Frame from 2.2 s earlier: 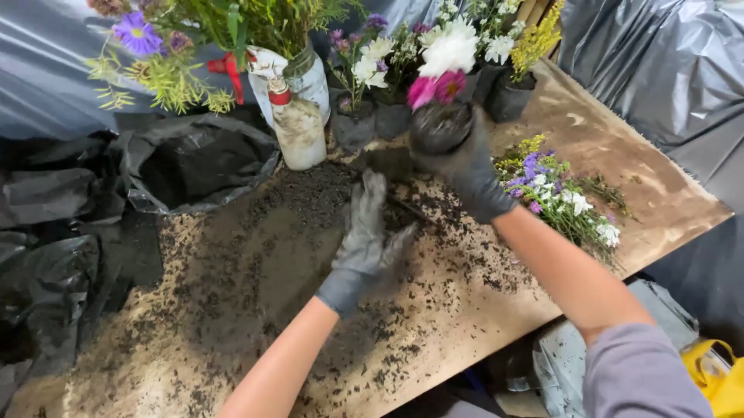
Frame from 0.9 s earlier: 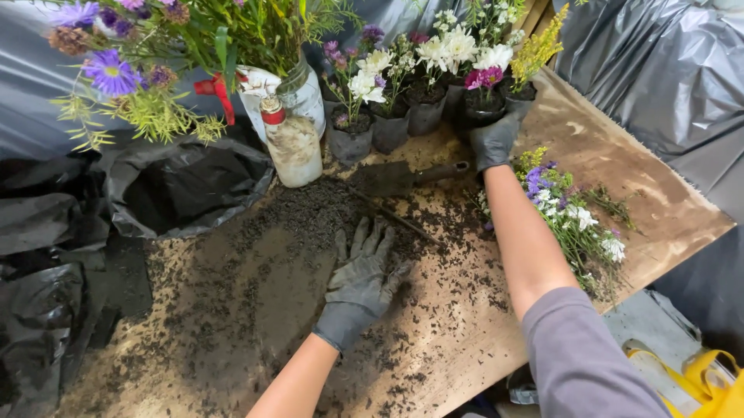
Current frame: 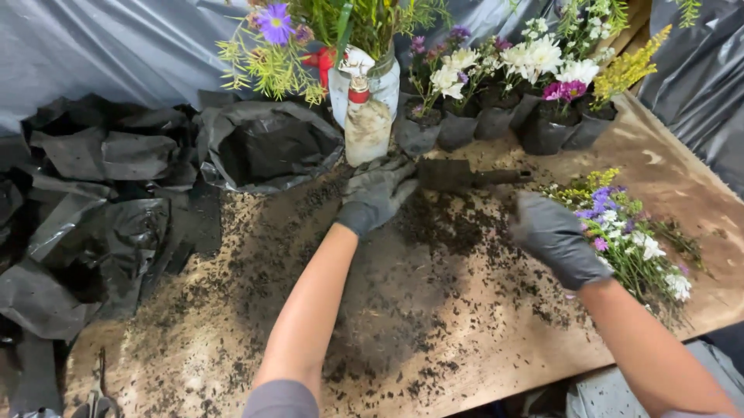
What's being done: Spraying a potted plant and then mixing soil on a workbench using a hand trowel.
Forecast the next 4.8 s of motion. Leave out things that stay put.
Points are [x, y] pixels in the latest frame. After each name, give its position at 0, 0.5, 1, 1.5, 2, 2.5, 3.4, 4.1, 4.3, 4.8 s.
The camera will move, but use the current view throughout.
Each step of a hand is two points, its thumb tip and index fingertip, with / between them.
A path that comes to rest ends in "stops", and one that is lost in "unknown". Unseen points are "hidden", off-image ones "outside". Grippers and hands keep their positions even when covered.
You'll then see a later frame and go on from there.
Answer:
dark metal hand trowel: [465, 176] [465, 176] [465, 176] [465, 176] [444, 176] [371, 191] [354, 239] [346, 236] stops
thin wooden stick: hidden hidden hidden [501, 195] [584, 159] [505, 189] [410, 224] [394, 235] [394, 230] [384, 247]
left hand: [415, 184]/[413, 168] [409, 228]/[395, 220] [364, 189]/[341, 171] [397, 210]/[386, 194] [507, 188]/[505, 178] [341, 179]/[316, 166] [346, 259]/[321, 246] [343, 259]/[318, 246] [344, 265]/[317, 252] [336, 265]/[310, 258]
right hand: [501, 224]/[517, 218] [470, 191]/[470, 159] [496, 193]/[493, 169] [508, 216]/[498, 203] [573, 155]/[583, 143] [493, 195]/[484, 177] [433, 268]/[437, 255] [428, 283]/[418, 263] [431, 275]/[422, 255] [421, 281]/[405, 252]

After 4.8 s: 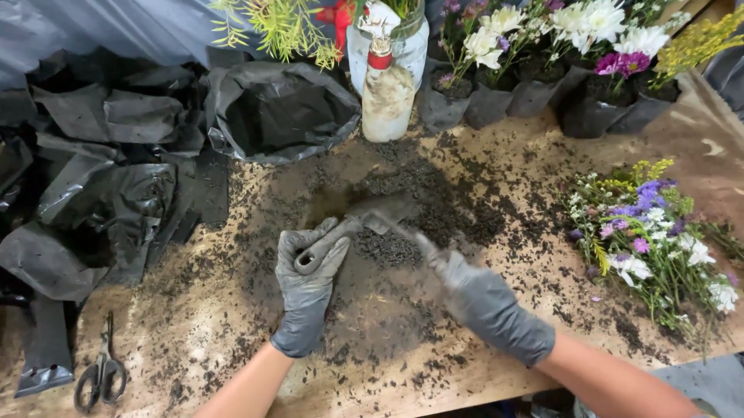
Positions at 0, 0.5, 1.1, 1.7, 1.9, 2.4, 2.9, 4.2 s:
dark metal hand trowel: [358, 221] [367, 221] [380, 225] [355, 217] [357, 221] [358, 223] [362, 225] [372, 229]
thin wooden stick: [401, 230] [436, 205] [399, 230] [407, 239] [428, 212] [423, 217] [422, 224] [401, 238]
left hand: [348, 248]/[320, 240] [361, 255]/[351, 226] [359, 266]/[361, 244] [352, 240]/[331, 226] [352, 246]/[334, 231] [346, 248]/[330, 233] [352, 245]/[335, 232] [360, 255]/[343, 234]
right hand: [438, 268]/[423, 237] [453, 261]/[437, 234] [449, 272]/[430, 241] [443, 281]/[422, 248] [457, 261]/[442, 225] [459, 262]/[438, 226] [460, 274]/[456, 253] [452, 283]/[433, 255]

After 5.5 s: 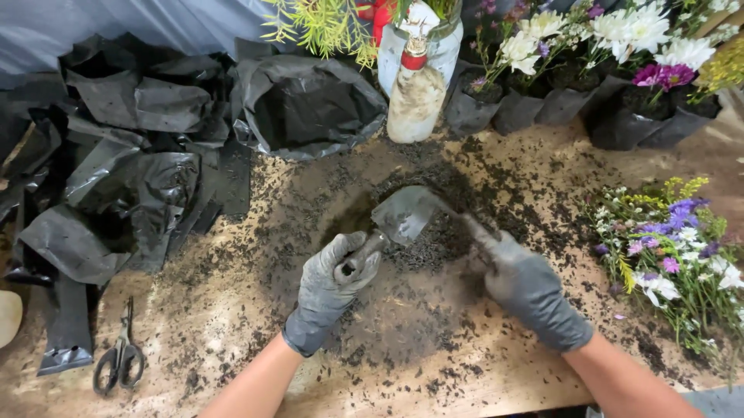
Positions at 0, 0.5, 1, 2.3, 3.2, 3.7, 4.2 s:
thin wooden stick: [451, 212] [422, 238] [436, 231] [420, 242] [437, 233] [452, 224] [440, 214]
left hand: [371, 258]/[355, 237] [376, 259]/[362, 239] [384, 264]/[367, 243] [380, 263]/[358, 246] [370, 258]/[357, 246] [365, 261]/[355, 245] [367, 303]/[366, 272]
right hand: [490, 271]/[473, 232] [466, 280]/[440, 238] [454, 275]/[434, 232] [468, 290]/[450, 260] [451, 279]/[448, 229] [476, 280]/[455, 233] [483, 267]/[469, 236]

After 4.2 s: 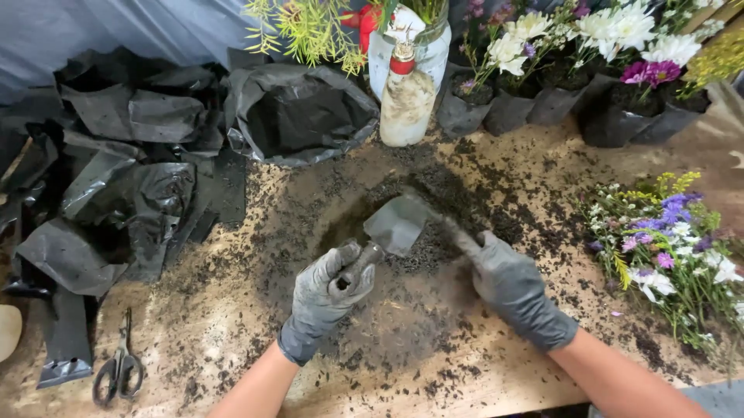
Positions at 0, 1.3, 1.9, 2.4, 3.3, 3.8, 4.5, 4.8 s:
dark metal hand trowel: [379, 243] [406, 246] [407, 243] [399, 242] [426, 261] [412, 253] [419, 251] [421, 253]
thin wooden stick: [437, 216] [431, 214] [440, 214] [438, 201] [428, 203] [426, 215] [445, 194] [429, 177]
left hand: [365, 306]/[364, 275] [374, 281]/[384, 276] [378, 290]/[386, 274] [371, 280]/[377, 269] [399, 285]/[414, 279] [392, 289]/[380, 281] [394, 281]/[399, 273] [401, 280]/[407, 274]
right hand: [481, 267]/[466, 237] [457, 250]/[442, 224] [463, 250]/[455, 234] [458, 247]/[455, 221] [458, 249]/[463, 235] [450, 259]/[457, 246] [482, 217]/[477, 212] [459, 215]/[456, 205]

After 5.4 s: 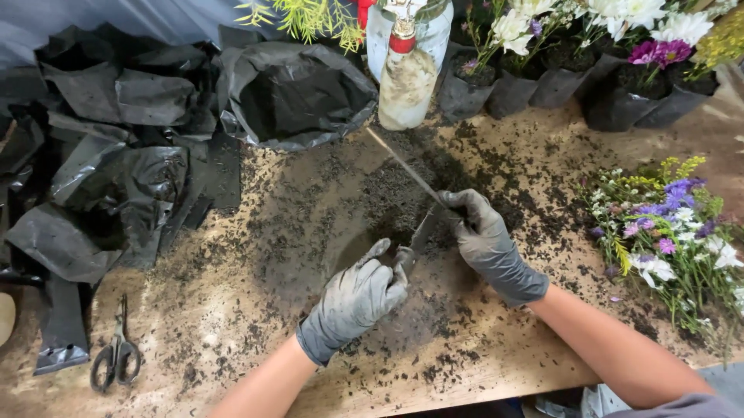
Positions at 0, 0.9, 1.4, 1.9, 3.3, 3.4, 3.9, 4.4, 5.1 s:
thin wooden stick: [409, 170] [469, 199] [416, 182] [397, 181] [419, 198] [435, 211] [438, 188] [398, 185] [491, 212]
left hand: [396, 272]/[396, 278] [381, 285]/[380, 270] [387, 276]/[396, 244] [387, 266]/[392, 255] [402, 265]/[394, 266] [397, 269]/[398, 259] [373, 264]/[405, 250] [383, 264]/[401, 252] [371, 267]/[403, 257]
right hand: [451, 220]/[445, 203] [518, 236]/[508, 228] [452, 219]/[445, 208] [443, 218]/[439, 206] [447, 246]/[449, 230] [467, 256]/[467, 242] [496, 229]/[474, 223] [448, 219]/[442, 210] [559, 243]/[546, 234]

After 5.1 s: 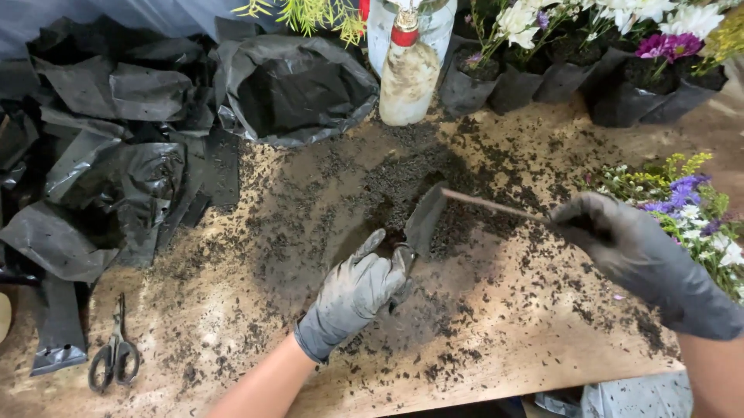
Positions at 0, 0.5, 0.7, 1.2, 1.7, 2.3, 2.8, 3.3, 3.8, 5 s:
thin wooden stick: [496, 207] [399, 175] [390, 170] [383, 168] [421, 188] [451, 208] [400, 152] [429, 185] [473, 203] [383, 166]
left hand: [375, 263]/[407, 253] [383, 260]/[407, 252] [383, 260]/[407, 253] [392, 259]/[397, 268] [383, 261]/[405, 252] [389, 263]/[404, 256] [381, 264]/[404, 254] [392, 271]/[409, 263] [386, 264]/[405, 256] [387, 267]/[409, 264]
right hand: [566, 239]/[552, 229] [455, 197]/[441, 194] [445, 201]/[431, 183] [434, 204]/[436, 190] [476, 236]/[472, 225] [524, 223]/[502, 226] [443, 195]/[441, 186] [481, 234]/[469, 215] [536, 246]/[532, 229] [436, 199]/[437, 184]

